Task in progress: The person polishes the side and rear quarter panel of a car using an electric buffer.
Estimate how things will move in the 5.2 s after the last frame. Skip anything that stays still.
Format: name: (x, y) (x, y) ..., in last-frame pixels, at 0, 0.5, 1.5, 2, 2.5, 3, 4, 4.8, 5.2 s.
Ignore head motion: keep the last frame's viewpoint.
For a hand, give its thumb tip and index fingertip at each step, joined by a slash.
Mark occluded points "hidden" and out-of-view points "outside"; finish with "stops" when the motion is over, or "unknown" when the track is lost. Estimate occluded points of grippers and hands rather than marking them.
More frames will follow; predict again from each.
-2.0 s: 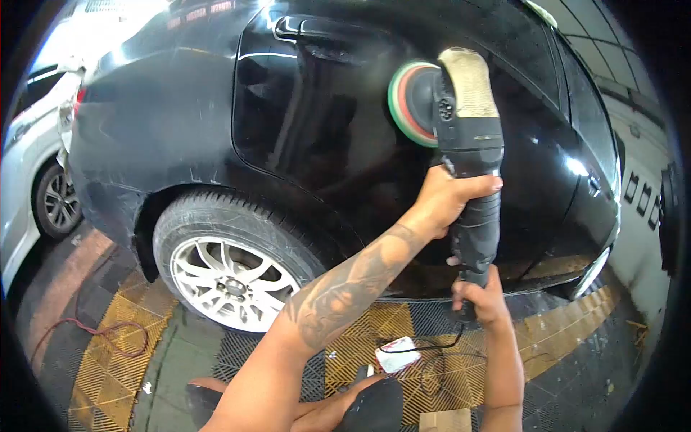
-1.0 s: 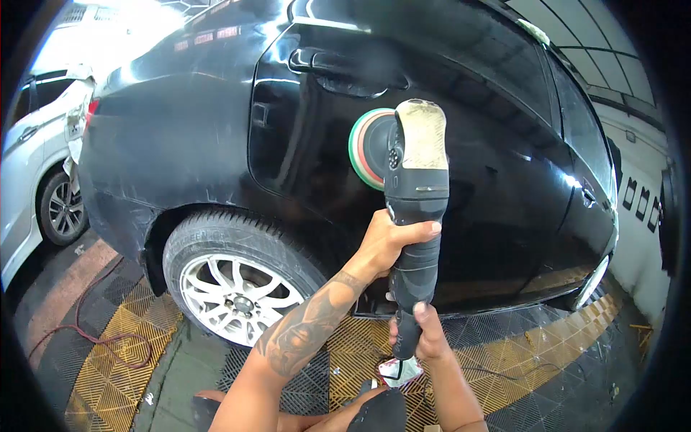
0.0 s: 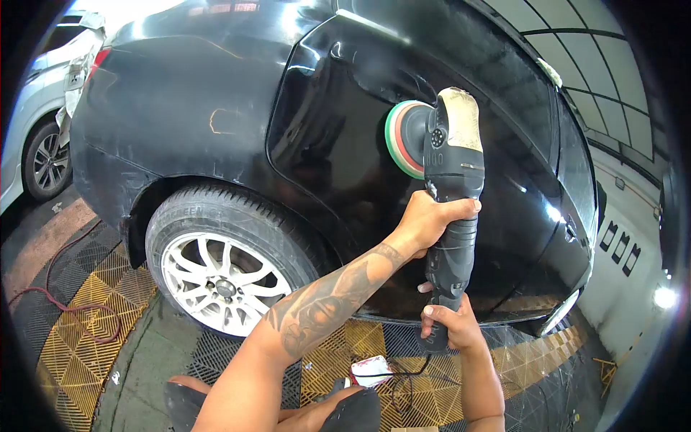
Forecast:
black electric buffer with green pad: (453, 198) (438, 207) (434, 199) (452, 203) (397, 185) (394, 176) (386, 190) (432, 267) (386, 275)
left hand: (475, 206)/(470, 204) (461, 214)/(451, 215) (454, 201)/(447, 208) (471, 212)/(462, 218) (409, 185)/(408, 190) (409, 177)/(404, 188) (406, 197)/(398, 195) (447, 290)/(433, 278) (424, 245)/(430, 206)
right hand: (426, 312)/(422, 289) (411, 315)/(389, 313) (405, 308)/(388, 305) (415, 311)/(401, 303) (378, 308)/(367, 298) (367, 302)/(354, 291) (344, 302)/(338, 297) (362, 341)/(363, 328) (307, 341)/(311, 328)

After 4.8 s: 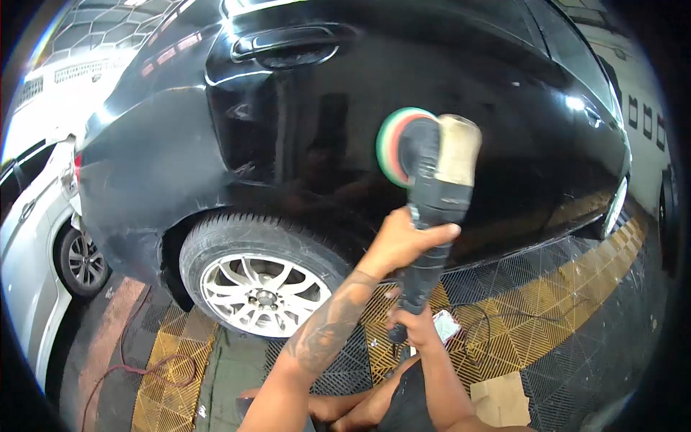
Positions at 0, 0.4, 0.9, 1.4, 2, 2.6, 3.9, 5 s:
black electric buffer with green pad: (436, 210) (384, 237) (286, 245) (409, 281) (334, 220) (460, 148) (457, 171) (396, 224)
left hand: (454, 232)/(440, 222) (398, 192)/(385, 148) (283, 170)/(279, 150) (457, 263)/(457, 252) (315, 124)/(317, 124) (353, 334)/(353, 303) (312, 408)/(316, 401) (337, 416)/(338, 419)
right hand: (390, 312)/(390, 296) (341, 325)/(343, 311) (300, 327)/(302, 312) (331, 340)/(334, 336) (319, 288)/(369, 206) (439, 148)/(489, 86) (444, 160)/(501, 126) (373, 215)/(427, 148)

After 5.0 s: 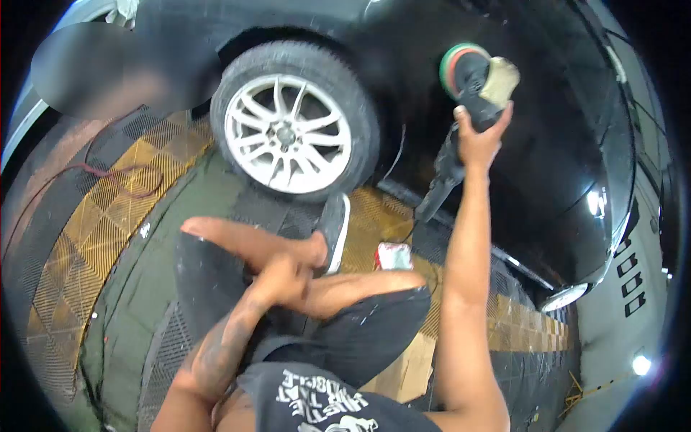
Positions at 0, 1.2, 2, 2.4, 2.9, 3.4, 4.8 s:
black electric buffer with green pad: (466, 125) (448, 106) (394, 11) (422, 34) (491, 105) (419, 36) (415, 32)
left hand: (311, 265)/(305, 272) (493, 86)/(494, 60) outside outside (538, 67)/(534, 65) outside outside
right hand: (459, 108)/(512, 101) (429, 105)/(485, 96) (381, 109)/(411, 77) (415, 100)/(422, 92) (441, 158)/(449, 154) (390, 112)/(420, 93) (382, 109)/(412, 90)

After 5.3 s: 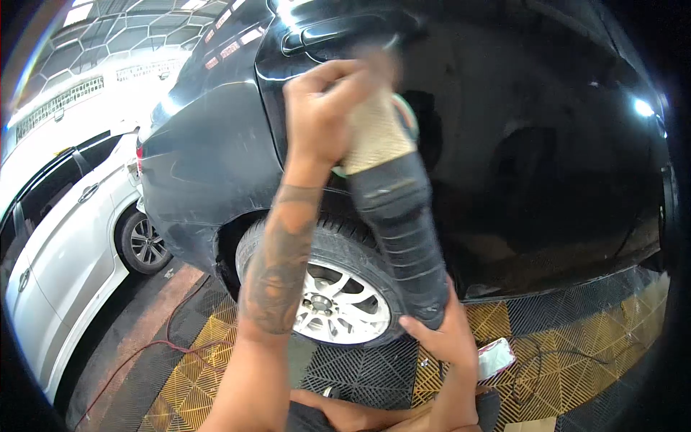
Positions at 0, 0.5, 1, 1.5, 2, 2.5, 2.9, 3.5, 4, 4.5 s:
black electric buffer with green pad: (395, 207) (467, 215) (320, 210) (410, 266) (363, 269) (286, 225) (271, 182) (306, 146) (540, 121) (512, 116)
left hand: (368, 74)/(373, 70) (495, 97)/(488, 91) (282, 98)/(298, 89) (432, 162)/(430, 154) (358, 176)/(363, 165) (231, 130)/(245, 121) (215, 94)/(229, 84) (255, 38)/(272, 33) outside outside
right hand: (401, 325)/(434, 262) (428, 323)/(442, 307) (357, 319)/(383, 258) (391, 353)/(411, 324) (362, 344)/(375, 331) (344, 323)/(356, 299) (339, 291)/(349, 265) (356, 273)/(393, 219) (536, 255)/(542, 247) (531, 249)/(536, 241)

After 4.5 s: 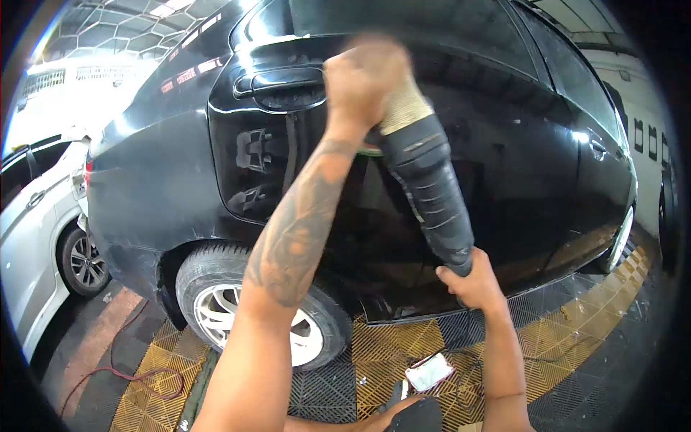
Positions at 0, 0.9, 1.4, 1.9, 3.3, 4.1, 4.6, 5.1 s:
black electric buffer with green pad: (420, 164) (425, 161) (487, 164) (447, 161) (450, 188) (384, 203) (455, 225) (350, 219)
left hand: (394, 59)/(393, 55) (396, 55)/(393, 50) (486, 69)/(477, 61) (444, 54)/(440, 55) (442, 93)/(461, 84) (331, 97)/(340, 81) (480, 127)/(474, 121) (344, 104)/(347, 93)
right hand: (441, 270)/(447, 264) (449, 270)/(454, 257) (482, 268)/(486, 268) (445, 274)/(452, 268) (433, 291)/(438, 283) (413, 306)/(420, 286) (425, 310)/(430, 306) (353, 315)/(364, 308)

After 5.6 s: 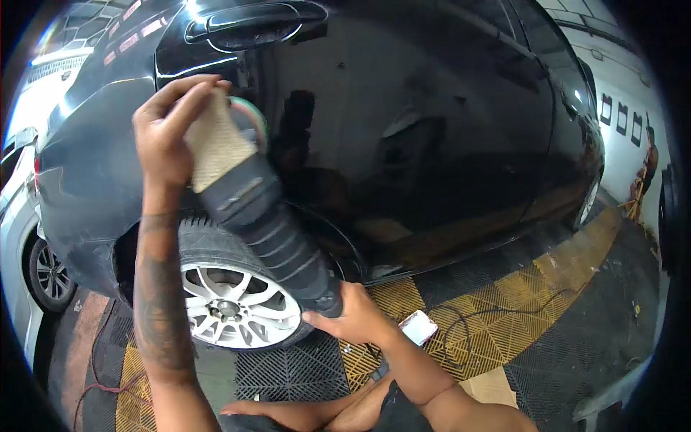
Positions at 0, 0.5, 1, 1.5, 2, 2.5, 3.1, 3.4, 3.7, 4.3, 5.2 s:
black electric buffer with green pad: (250, 207) (366, 226) (201, 229) (275, 237) (184, 163) (347, 137) (249, 164) (218, 181) (353, 153) (484, 131) (186, 159)
left hand: (200, 86)/(214, 78) (392, 132)/(389, 126) (152, 120)/(168, 110) (247, 119)/(256, 112) (137, 56)/(154, 48) (331, 23)/(339, 8) (222, 38)/(232, 29) (165, 72)/(183, 64) (326, 24)/(333, 20) (509, 45)/(499, 38) (141, 48)/(158, 42)
right hand: (307, 316)/(311, 290) (344, 329)/(350, 321) (259, 321)/(264, 308) (302, 328)/(309, 321) (261, 286)/(265, 255) (374, 268)/(378, 251) (295, 287)/(297, 270) (296, 299)/(298, 272) (386, 274)/(387, 255) (454, 237)/(451, 225) (263, 280)/(263, 255)

